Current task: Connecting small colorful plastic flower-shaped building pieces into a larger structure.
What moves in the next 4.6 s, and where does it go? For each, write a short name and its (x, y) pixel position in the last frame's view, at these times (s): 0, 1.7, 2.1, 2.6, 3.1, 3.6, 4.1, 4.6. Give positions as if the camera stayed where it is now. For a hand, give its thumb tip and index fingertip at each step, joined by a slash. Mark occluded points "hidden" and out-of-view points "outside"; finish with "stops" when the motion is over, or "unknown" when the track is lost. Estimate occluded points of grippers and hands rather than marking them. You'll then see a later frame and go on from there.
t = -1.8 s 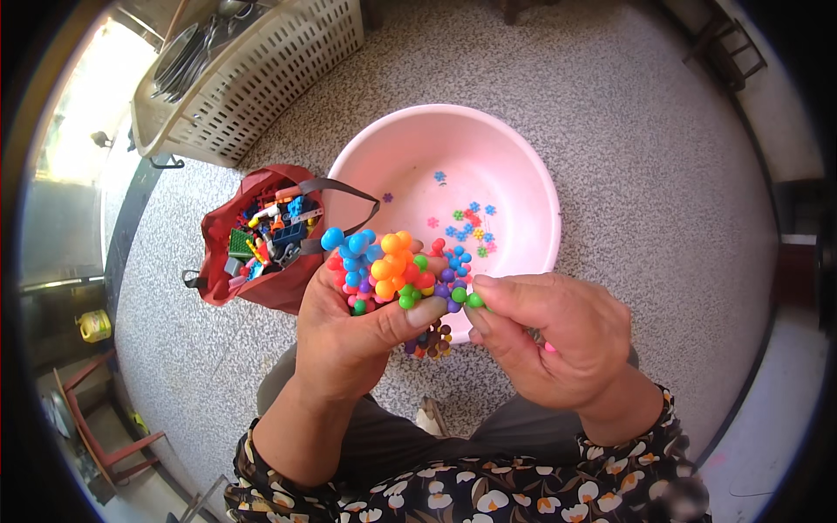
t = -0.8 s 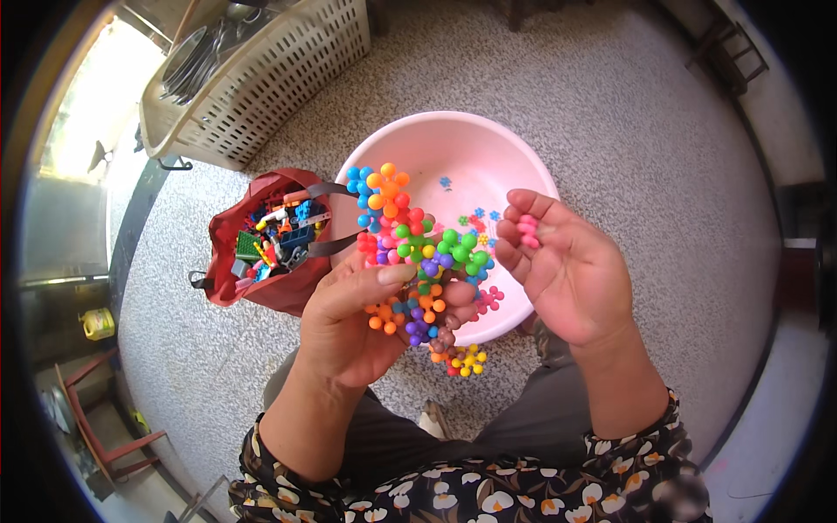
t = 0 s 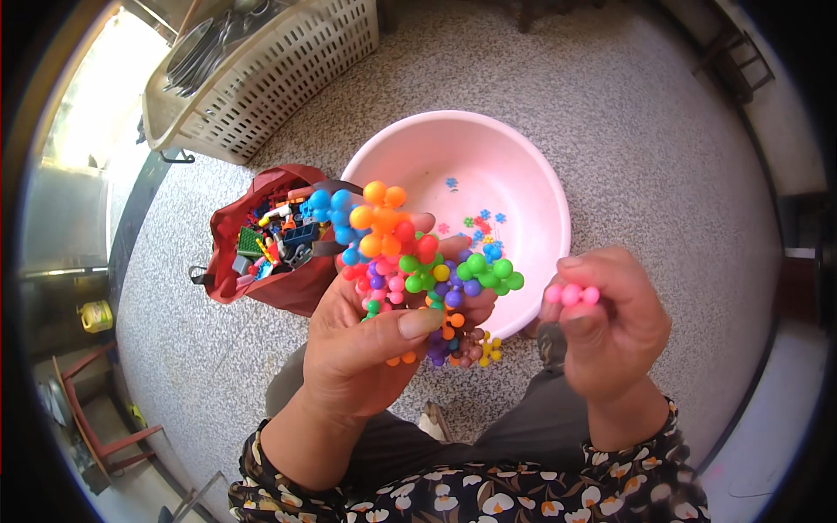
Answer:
multicolored flower-piece structure: (412, 275) (421, 273) (410, 237) (274, 287) (219, 281) (276, 273) (364, 263) (439, 268)
light green flower piece: (490, 273) (499, 247) (464, 206) (274, 313) (163, 327) (217, 324) (316, 257) (426, 254)
pink flower piece: (573, 295) (484, 285) (445, 238) (249, 326) (167, 304) (221, 292) (298, 257) (389, 245)
dark green flower piece: hidden hidden hidden hidden hidden hidden (483, 233) (500, 242)
left hand: (424, 321)/(425, 218) (454, 302)/(424, 218) (403, 247)/(420, 193) (218, 293)/(276, 179) (227, 269)/(287, 219) (243, 253)/(328, 213) (293, 273)/(375, 223) (410, 283)/(432, 218)
right hand: (554, 309)/(563, 273) (498, 304)/(508, 275) (501, 286)/(519, 250) (503, 287)/(507, 271) (441, 287)/(442, 262) (446, 308)/(448, 303) (495, 220)/(484, 227) (493, 251)/(468, 263)

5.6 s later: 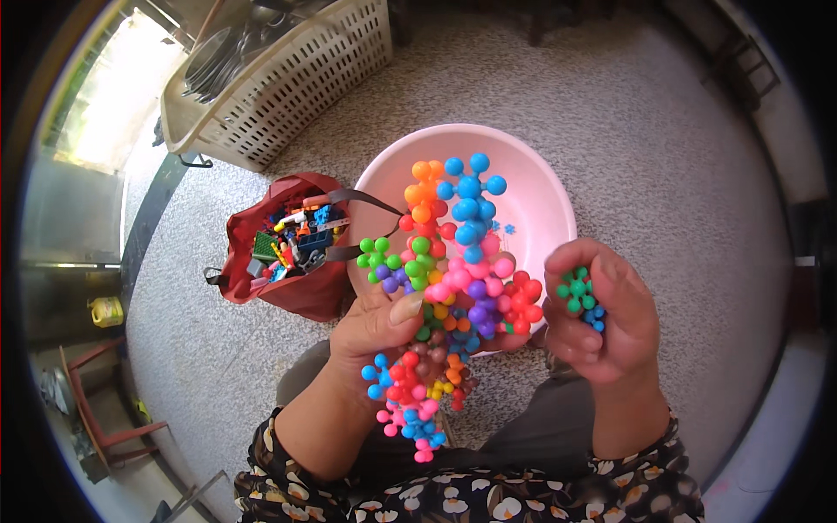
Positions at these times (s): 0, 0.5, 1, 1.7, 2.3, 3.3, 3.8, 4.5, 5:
multicolored flower-piece structure: (445, 298) (457, 316) (480, 324) (485, 300) (494, 300) (489, 296) (485, 291) stops
light green flower piece: (378, 259) (376, 283) (396, 320) (428, 327) (441, 337) (451, 309) (452, 301) (449, 296) (447, 295)
pink flower piece: (408, 263) (414, 271) (423, 294) (426, 296) (437, 303) (440, 286) (439, 283) stops
dark green flower piece: (577, 289) (574, 273) (639, 315) (511, 361) (506, 346) (493, 329) (488, 320) (486, 315) (482, 314)
blue flower piece: (595, 318) (606, 333) (618, 349) hidden hidden hidden hidden hidden hidden
pink flower piece: hidden (609, 277) hidden hidden hidden hidden hidden hidden (557, 356)
left hand: (405, 295)/(453, 246) (405, 359)/(467, 320) (442, 387)/(480, 307) (473, 361)/(483, 294) (477, 363)/(490, 305) (473, 335)/(480, 280) (470, 326)/(476, 273) (466, 321)/(480, 283) (465, 319)/(479, 276)
right hand: (604, 262)/(550, 264) (584, 278)/(565, 243) (642, 317)/(632, 284) (533, 385)/(529, 353) (534, 371)/(533, 334) (529, 353)/(523, 319) (523, 341)/(517, 320) (519, 341)/(512, 314) (509, 332)/(509, 305)

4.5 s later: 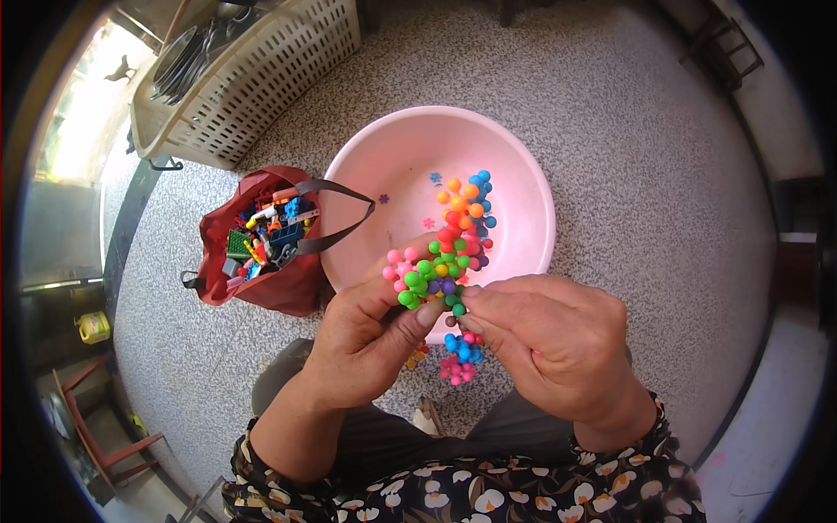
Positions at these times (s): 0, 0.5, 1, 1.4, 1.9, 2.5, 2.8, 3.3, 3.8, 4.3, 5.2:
multicolored flower-piece structure: (451, 272) (448, 274) (443, 286) (439, 289) (436, 278) (432, 269) (442, 272) (449, 276) (455, 281) (456, 289) (452, 289)
light green flower piece: (416, 284) (413, 283) (385, 269) (374, 265) (381, 277) (378, 277) (394, 286) (407, 288) (414, 293) (418, 305) (413, 302)
pink flower piece: (400, 265) (400, 265) (391, 248) (391, 244) (378, 250) (371, 250) (383, 259) (395, 264) (402, 271) (408, 283) (404, 281)
dark green flower piece: (455, 302) (450, 302) (448, 305) (445, 306) (448, 297) (443, 290) (452, 295) (455, 301) (461, 307) (463, 318) (458, 314)
blue flower piece: hidden hidden (561, 254) (568, 259) (533, 257) (503, 289) (492, 297) (492, 307) (491, 311) (493, 320) (489, 318)
pink flower piece: hidden (534, 343) (596, 260) (581, 261) (564, 262) (562, 308) (548, 326) (545, 336) (539, 334) (538, 341) (528, 340)
left hand: (435, 309)/(449, 268) (434, 308)/(447, 260) (409, 312)/(447, 269) (408, 316)/(438, 251) (424, 315)/(429, 243) (426, 313)/(431, 242) (435, 318)/(446, 259) (444, 321)/(454, 268) (450, 328)/(459, 278) (450, 337)/(460, 284) (445, 331)/(451, 271)
right hand: (492, 328)/(483, 300) (481, 319)/(478, 291) (583, 240)/(542, 213) (611, 238)/(555, 249) (549, 246)/(503, 241) (505, 315)/(495, 263) (497, 317)/(495, 272) (496, 328)/(494, 285) (492, 332)/(490, 294) (492, 334)/(484, 302) (490, 335)/(484, 299)

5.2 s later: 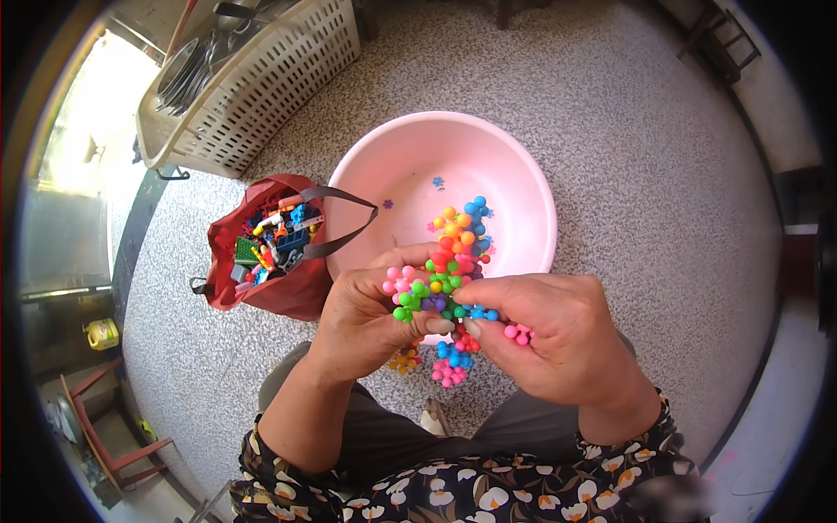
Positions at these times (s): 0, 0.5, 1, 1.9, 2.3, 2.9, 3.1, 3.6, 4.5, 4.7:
multicolored flower-piece structure: (447, 288) (445, 288) (440, 284) (445, 282) (440, 281) (435, 281) (433, 281) (434, 277) (409, 314) (413, 314)
light green flower piece: (411, 301) (409, 300) (404, 296) (413, 294) (408, 291) (403, 293) (400, 294) (395, 280) (348, 271) (358, 268)
pink flower piece: (402, 281) (400, 280) (395, 276) (400, 278) (396, 274) (391, 277) (389, 278) (384, 264) hidden hidden
dark green flower piece: (454, 311) (452, 311) (449, 306) (453, 302) (449, 299) (445, 298) (443, 299) (443, 292) (381, 331) (386, 329)
blue flower piece: (481, 314) (479, 312) (475, 309) (476, 302) (473, 299) (468, 297) (465, 297) (467, 291) (525, 285) (523, 289)
pink flower piece: (519, 333) (513, 330) (507, 327) (511, 320) (509, 317) (501, 312) (500, 312) (514, 308) (575, 282) (573, 283)
left hand: (442, 328)/(446, 270) (442, 327)/(448, 275) (440, 318)/(439, 253) (443, 319)/(445, 261) (442, 314)/(438, 248) (440, 313)/(436, 253) (436, 312)/(432, 253) (433, 303)/(431, 243) (335, 310)/(455, 262) (335, 312)/(463, 265)
right hand: (483, 329)/(475, 296) (482, 329)/(474, 297) (480, 322)/(471, 293) (482, 317)/(485, 297) (478, 314)/(481, 292) (469, 309)/(470, 291) (470, 312)/(472, 289) (469, 311)/(471, 281) (534, 285)/(517, 259) (533, 288)/(517, 262)

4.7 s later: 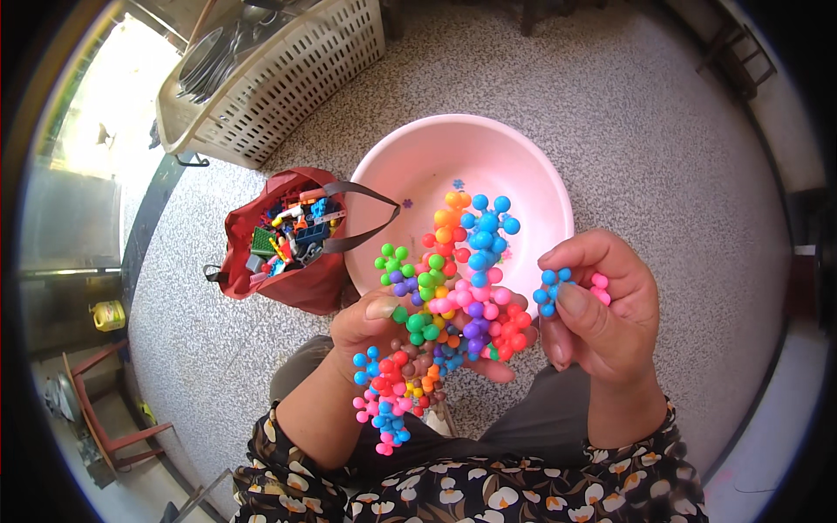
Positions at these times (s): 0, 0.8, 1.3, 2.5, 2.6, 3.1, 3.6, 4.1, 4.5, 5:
multicolored flower-piece structure: (445, 311) (456, 298) (456, 298) (465, 293) (461, 291) (460, 292) (463, 293) (462, 295) (448, 298) (444, 301)
light green flower piece: (394, 263) (395, 304) (403, 313) (416, 306) (412, 304) (414, 303) (414, 302) (411, 299) (389, 272) (384, 279)
pink flower piece: hidden (404, 278) (404, 287) (414, 281) (410, 280) (412, 280) (412, 279) (412, 273) (410, 256) (403, 263)
dark green flower piece: (417, 324) (456, 329) (461, 330) (474, 319) (470, 317) (470, 315) (469, 315) (466, 322) (445, 309) (439, 314)
blue flower piece: (552, 292) (525, 307) (508, 295) (507, 290) (502, 289) (493, 280) (489, 277) (493, 283) (478, 280) (474, 286)
pink flower piece: (599, 289) hidden hidden (558, 329) (554, 336) (541, 334) (538, 329) (547, 335) (589, 273) (572, 229)
left hand: (371, 304)/(493, 266) (473, 363)/(476, 264) (472, 365)/(478, 285) (482, 360)/(483, 272) (483, 353)/(483, 264) (481, 345)/(483, 290) (482, 346)/(485, 280) (477, 348)/(482, 283) (450, 328)/(467, 249) (453, 336)/(467, 264)
right hand: (562, 292)/(548, 266) (528, 325)/(533, 298) (530, 326)/(520, 290) (505, 315)/(521, 282) (505, 315)/(517, 282) (504, 308)/(510, 279) (505, 297)/(513, 274) (506, 302)/(516, 272) (551, 277)/(538, 240) (582, 226)/(556, 203)

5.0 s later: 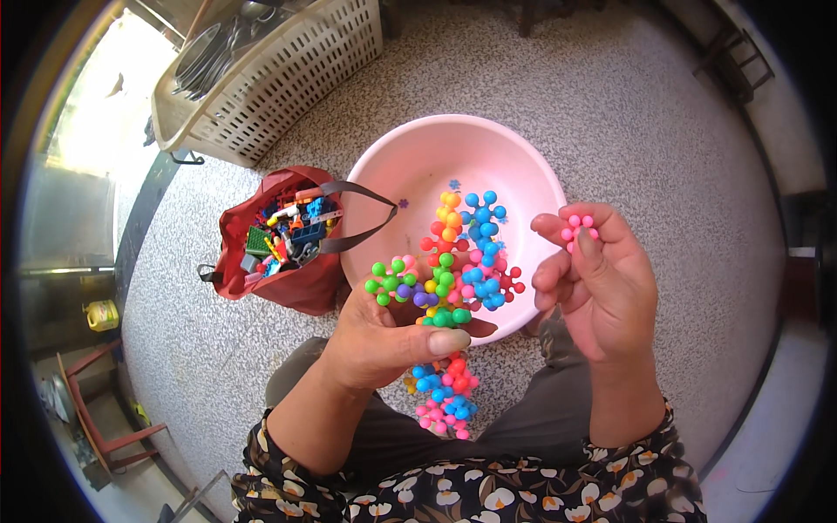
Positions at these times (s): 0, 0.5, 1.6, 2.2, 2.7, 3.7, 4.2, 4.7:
multicolored flower-piece structure: (451, 303) (457, 299) (460, 298) (449, 289) (457, 275) (421, 264) (426, 262) (436, 268)
light green flower piece: (390, 281) (406, 283) (412, 289) (394, 287) (424, 298) hidden hidden (379, 224)
dark green flower piece: (446, 316) (458, 315) (463, 316) (453, 311) (474, 293) (395, 249) (398, 241) (411, 271)
blue flower piece: (481, 288) (491, 284) (491, 285) (473, 280) (491, 266) (401, 210) (410, 201) (436, 234)
pink flower piece: (578, 231) (534, 280) (515, 299) (506, 281) (506, 275) (565, 243) hidden hidden
left hand: (461, 339)/(473, 265) (475, 334)/(475, 271) (484, 337)/(485, 286) (453, 293)/(456, 251) (479, 310)/(463, 249) (355, 215)/(450, 208) (293, 227)/(445, 185) (369, 307)/(428, 199)
right hand: (588, 229)/(562, 205) (539, 293)/(542, 266) (531, 304)/(521, 289) (513, 316)/(504, 296) (514, 277)/(509, 255) (587, 242)/(566, 226) (505, 300)/(503, 241) (524, 288)/(512, 237)

